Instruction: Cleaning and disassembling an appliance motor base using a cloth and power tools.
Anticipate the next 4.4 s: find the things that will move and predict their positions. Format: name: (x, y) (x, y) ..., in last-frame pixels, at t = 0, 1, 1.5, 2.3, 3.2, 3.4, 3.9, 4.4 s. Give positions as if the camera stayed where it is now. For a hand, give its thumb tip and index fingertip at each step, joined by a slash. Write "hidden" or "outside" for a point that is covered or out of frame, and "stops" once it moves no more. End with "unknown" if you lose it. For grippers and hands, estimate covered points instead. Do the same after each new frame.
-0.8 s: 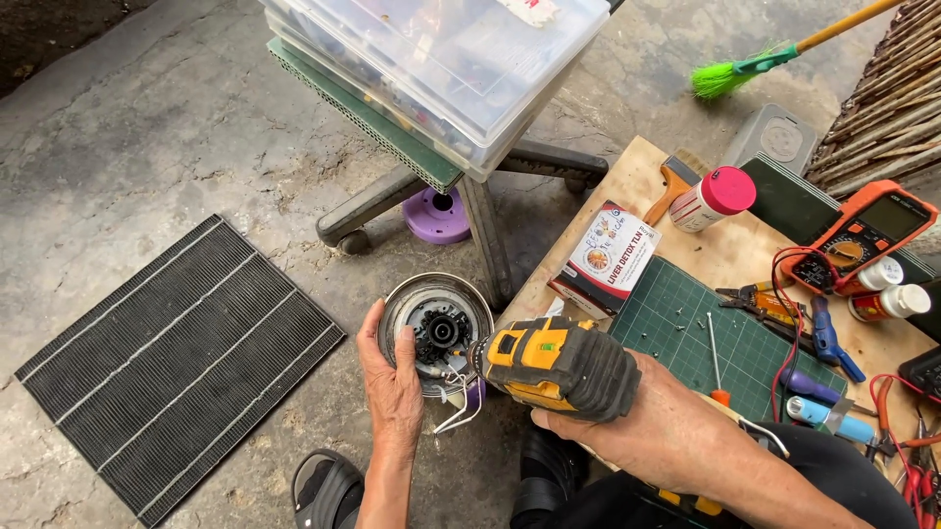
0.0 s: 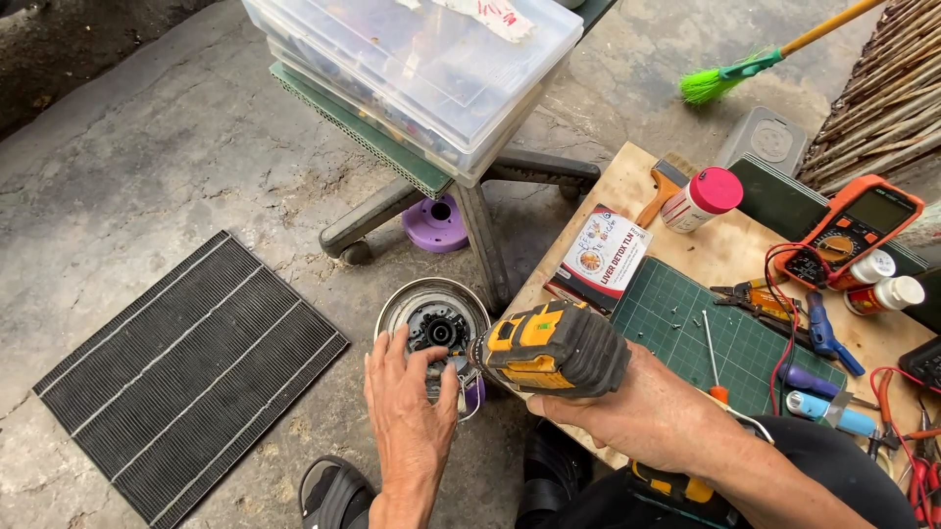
yellow and black cordless drill: (553, 353) (562, 353) outside (745, 442) (780, 376) stops
black and metal thermostat coupler with wires: (438, 332) (438, 332) (438, 332) (438, 332) (438, 332) (448, 326) (449, 322) (470, 323)
left hand: (451, 370)/(444, 357) (452, 359)/(447, 362) (608, 374)/(604, 366) (622, 402)/(621, 396) (362, 347)/(358, 325) (377, 361)/(374, 339) (394, 364)/(376, 344) (399, 361)/(376, 346)
right hand: (530, 403)/(507, 363) (543, 414)/(542, 411) (873, 339)/(878, 257) (748, 461)/(803, 413) (606, 354)/(601, 322) (447, 350)/(457, 303) (437, 336)/(444, 307) (464, 341)/(470, 314)

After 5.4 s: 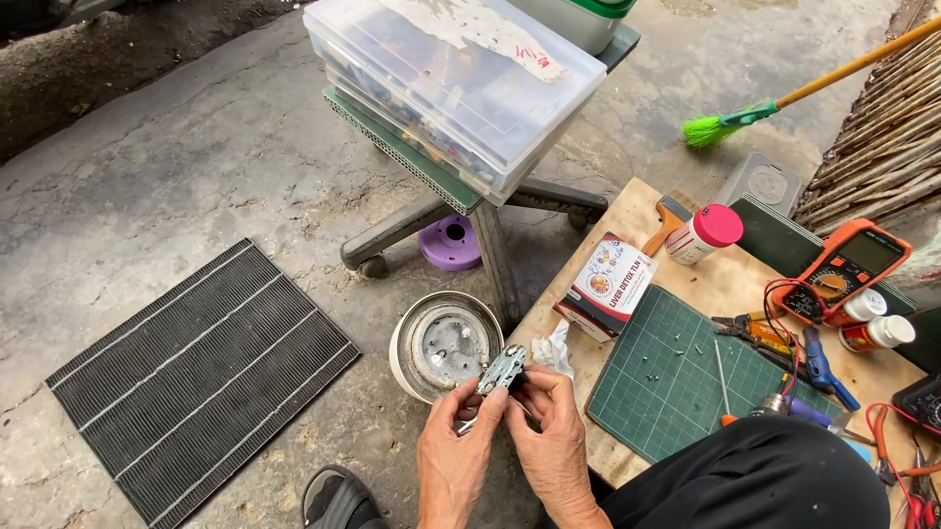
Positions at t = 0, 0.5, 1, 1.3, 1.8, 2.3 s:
black and metal thermostat coupler with wires: (501, 370) (512, 392) (518, 403) (520, 406) (519, 407) (509, 407)
left hand: (498, 393)/(483, 379) (520, 423)/(491, 383) (522, 439)/(500, 391) (507, 426)/(502, 399) (480, 411)/(492, 402) (497, 481)/(474, 442)
right hand: (504, 401)/(523, 381) (537, 412)/(534, 395) (535, 415)/(537, 391) (537, 416)/(537, 393) (536, 417)/(536, 393) (520, 424)/(522, 407)

